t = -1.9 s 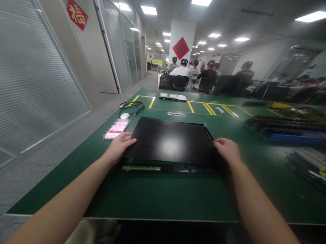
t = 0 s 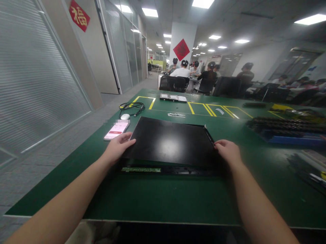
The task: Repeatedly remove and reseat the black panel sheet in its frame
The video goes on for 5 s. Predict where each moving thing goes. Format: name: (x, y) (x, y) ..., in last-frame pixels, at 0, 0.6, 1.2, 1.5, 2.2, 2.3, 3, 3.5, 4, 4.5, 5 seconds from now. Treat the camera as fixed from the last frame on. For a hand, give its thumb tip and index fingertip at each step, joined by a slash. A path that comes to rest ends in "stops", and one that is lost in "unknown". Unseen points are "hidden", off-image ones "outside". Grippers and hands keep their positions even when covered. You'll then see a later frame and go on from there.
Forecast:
left hand: (137, 140)/(134, 135) (138, 145)/(134, 141) (138, 146)/(134, 144) (138, 146)/(134, 144) (138, 147)/(136, 143) (139, 148)/(137, 143) (136, 145)/(137, 139) (130, 145)/(136, 136) (132, 143)/(135, 135) (132, 141)/(132, 133) (133, 141)/(131, 129)

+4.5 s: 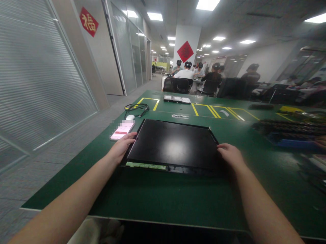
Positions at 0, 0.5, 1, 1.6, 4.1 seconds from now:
left hand: (137, 141)/(137, 133) (138, 142)/(136, 130) (141, 138)/(139, 131) (140, 140)/(141, 135) (145, 150)/(145, 142)

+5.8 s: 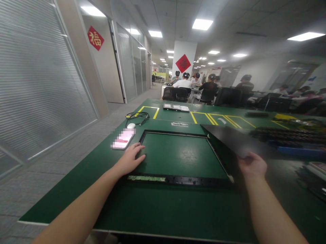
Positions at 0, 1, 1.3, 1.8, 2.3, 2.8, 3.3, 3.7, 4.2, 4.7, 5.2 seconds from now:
black panel sheet: (239, 141) (176, 142) (168, 143) (162, 141) (168, 145) (173, 150) (174, 150) stops
left hand: (145, 155)/(145, 148) (130, 142)/(136, 139) (128, 143)/(132, 135) (125, 143)/(130, 133) (135, 150)/(136, 139) (144, 152)/(143, 142) (146, 153)/(143, 142) (145, 153)/(144, 144) (144, 152)/(144, 140) (148, 154)/(147, 146) (148, 154)/(148, 146)
right hand: (247, 153)/(249, 148) (223, 153)/(220, 146) (216, 152)/(213, 148) (216, 151)/(214, 145) unknown

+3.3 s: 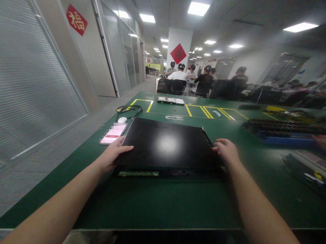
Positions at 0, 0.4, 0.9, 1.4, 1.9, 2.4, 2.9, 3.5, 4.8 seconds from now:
right hand: (215, 144)/(215, 141) (215, 145)/(215, 142) (214, 145)/(213, 143) (216, 145)/(216, 143) (216, 146)/(215, 144) (215, 147)/(213, 145) stops

